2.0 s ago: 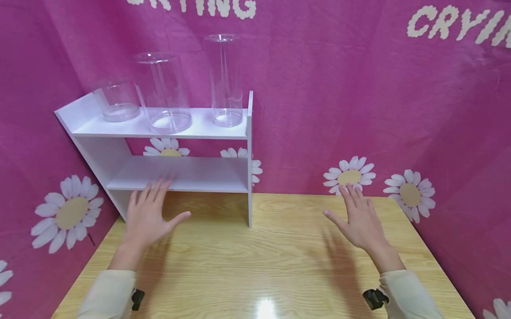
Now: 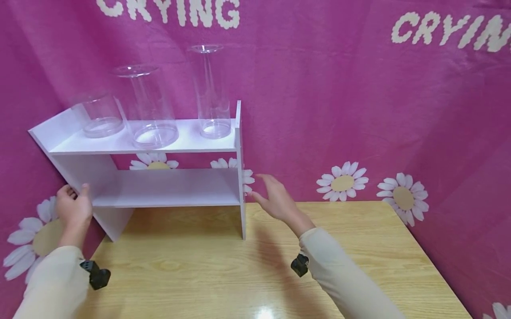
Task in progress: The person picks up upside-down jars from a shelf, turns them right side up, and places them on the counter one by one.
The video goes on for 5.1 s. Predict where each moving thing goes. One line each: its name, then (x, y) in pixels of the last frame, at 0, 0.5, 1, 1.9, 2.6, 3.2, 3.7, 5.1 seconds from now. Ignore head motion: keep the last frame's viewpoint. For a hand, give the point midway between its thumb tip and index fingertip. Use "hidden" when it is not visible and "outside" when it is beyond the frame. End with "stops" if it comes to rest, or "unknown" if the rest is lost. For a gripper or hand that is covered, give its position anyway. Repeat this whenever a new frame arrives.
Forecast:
white two-tier shelf: (158, 175) (161, 174) (181, 174) (207, 174) (226, 175) (239, 177) (250, 178) (260, 174)
tall narrow clear jar: (211, 92) (211, 92) (238, 91) (266, 91) (290, 92) (306, 93) (319, 94) (330, 92)
large wide clear jar: (147, 107) (147, 107) (173, 107) (204, 106) (227, 106) (242, 107) (254, 108) (266, 106)
left hand: (88, 183) (89, 183) (107, 186) (131, 187) (150, 188) (163, 187) (173, 188) (184, 185)
right hand: (256, 182) (247, 172) (267, 175) (293, 174) (311, 177) (323, 180) (334, 182) (343, 178)

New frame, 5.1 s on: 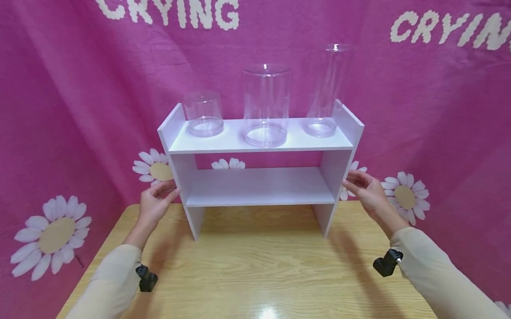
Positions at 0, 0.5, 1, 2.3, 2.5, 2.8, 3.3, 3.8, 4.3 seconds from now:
tall narrow clear jar: (329, 91) (328, 91) (328, 91) (328, 91) (328, 91) (328, 91) (331, 93) (343, 97) (348, 110)
right hand: (343, 177) (343, 177) (352, 157) unknown

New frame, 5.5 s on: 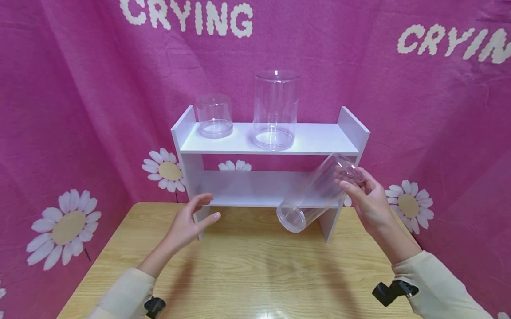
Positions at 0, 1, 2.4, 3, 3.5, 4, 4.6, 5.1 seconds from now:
tall narrow clear jar: (319, 193) (288, 228) (270, 242) (270, 250) (268, 258) (265, 260) (266, 262) (272, 260)
left hand: (221, 203) (250, 225) (261, 251) (256, 255) (254, 258) (252, 256) (252, 258) (249, 246)
right hand: (343, 172) (306, 203) (291, 218) (290, 224) (279, 243) (274, 254) (276, 257) (286, 258)

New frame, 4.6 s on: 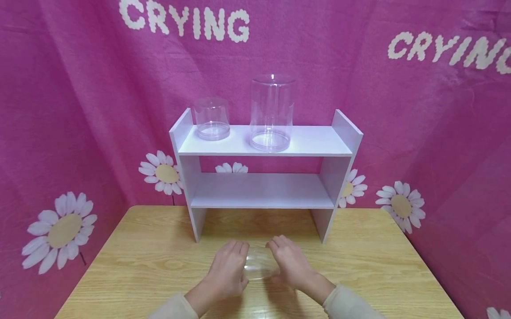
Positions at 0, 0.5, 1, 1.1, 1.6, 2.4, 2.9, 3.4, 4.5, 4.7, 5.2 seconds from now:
tall narrow clear jar: (263, 263) (269, 261) (279, 261) (279, 259) (298, 250) (320, 249) stops
left hand: (250, 258) (246, 247) (215, 212) (208, 206) (193, 184) (190, 178) stops
right hand: (273, 257) (283, 258) (294, 258) (295, 258) (304, 252) (319, 254) (319, 253) (323, 247) (329, 190) (326, 179) (316, 144)

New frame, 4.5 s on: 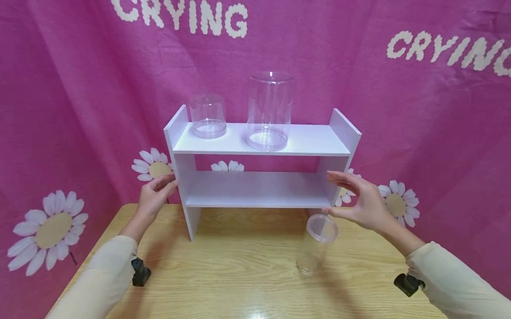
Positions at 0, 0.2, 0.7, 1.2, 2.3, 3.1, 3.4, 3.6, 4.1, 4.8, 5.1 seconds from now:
large wide clear jar: (269, 112) (269, 112) (269, 112) (269, 112) (269, 111) (280, 105) (283, 122) (278, 143) (266, 188) (250, 252) (248, 256)
left hand: (183, 177) (183, 178) (183, 178) (183, 178) (183, 177) (184, 181) (178, 183) (182, 186) (210, 195) (247, 252) (249, 260)
right hand: (327, 190) (324, 179) (315, 144) (302, 114) (275, 98) (292, 90) (293, 107) (288, 126) (277, 169) (260, 230) (257, 235)

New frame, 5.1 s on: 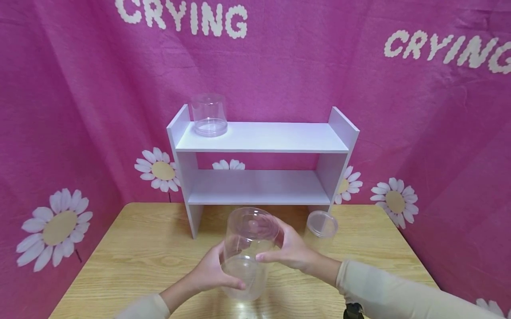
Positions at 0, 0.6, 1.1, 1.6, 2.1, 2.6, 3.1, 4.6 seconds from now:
large wide clear jar: (249, 253) (251, 247) (250, 256) (250, 257) (248, 258) (249, 258) (257, 260) (275, 250)
left hand: (250, 256) (249, 253) (246, 251) (246, 252) (251, 253) (250, 254) (230, 226) (187, 174)
right hand: (258, 231) (266, 232) (264, 225) (257, 248) (257, 253) (255, 255) (264, 256) (275, 251)

